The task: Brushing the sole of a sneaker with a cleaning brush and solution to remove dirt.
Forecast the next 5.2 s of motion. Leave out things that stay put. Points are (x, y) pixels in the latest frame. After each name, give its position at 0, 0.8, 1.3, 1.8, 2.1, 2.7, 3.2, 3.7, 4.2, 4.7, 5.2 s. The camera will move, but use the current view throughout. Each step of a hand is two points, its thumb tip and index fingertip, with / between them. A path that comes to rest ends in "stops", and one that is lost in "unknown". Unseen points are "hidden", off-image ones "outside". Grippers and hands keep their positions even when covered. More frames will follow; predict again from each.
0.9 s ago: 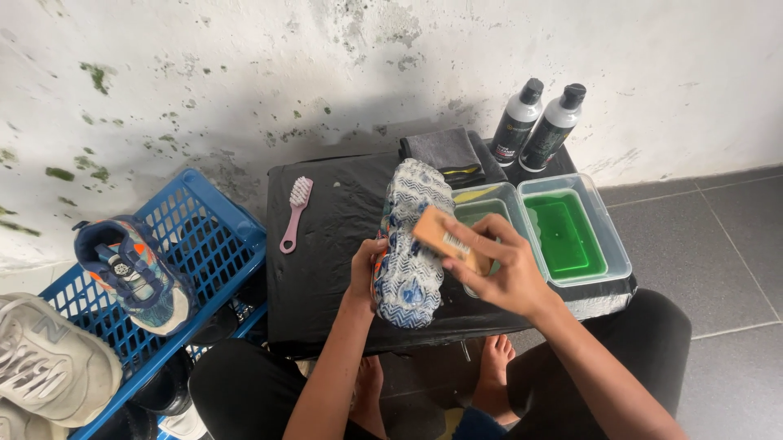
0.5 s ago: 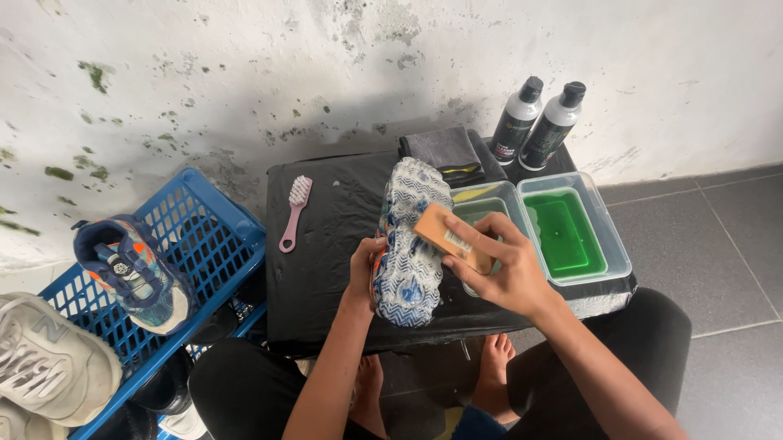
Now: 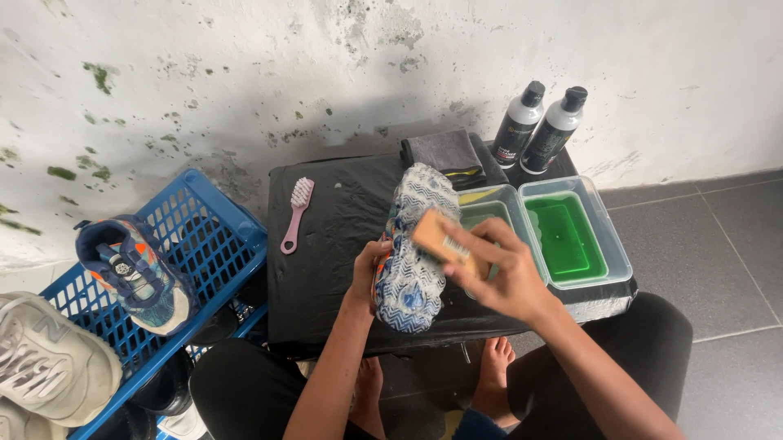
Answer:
blue and orange sneaker with patterned sole: (412, 247) (416, 255) (416, 254) (413, 254) (416, 251) (417, 258) stops
wooden block cleaning brush: (449, 244) (451, 236) (437, 257) (438, 246) (437, 252) (453, 213) (465, 197) (453, 213) (444, 223) (444, 217) (454, 205)
left hand: (393, 244)/(410, 227) (394, 251)/(409, 226) (395, 249)/(408, 226) (398, 247)/(413, 223) (389, 251)/(404, 227) (403, 249)/(417, 217) (405, 255)/(419, 218) (396, 258)/(411, 223) stops
right hand: (438, 279)/(436, 239) (439, 269)/(442, 228) (433, 275)/(433, 233) (437, 258)/(443, 217) (431, 274)/(431, 231) (449, 229)/(455, 191) (450, 226)/(454, 184) (440, 241)/(443, 200) (439, 242)/(443, 200) (441, 235)/(446, 194) (449, 225)/(455, 187)

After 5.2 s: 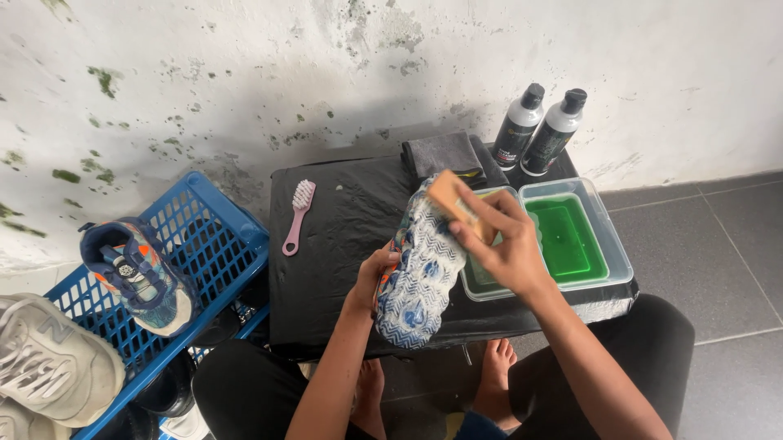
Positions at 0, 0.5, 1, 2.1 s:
blue and orange sneaker with patterned sole: (422, 263) (423, 260) (409, 249) (396, 263)
wooden block cleaning brush: (461, 208) (466, 206) (461, 208) (439, 251)
left hand: (404, 256)/(415, 226) (402, 257)/(415, 228) (376, 236)/(400, 240) (363, 242)/(414, 250)
right hand: (456, 227)/(463, 190) (457, 229)/(464, 190) (462, 226)/(467, 187) (443, 263)/(454, 212)

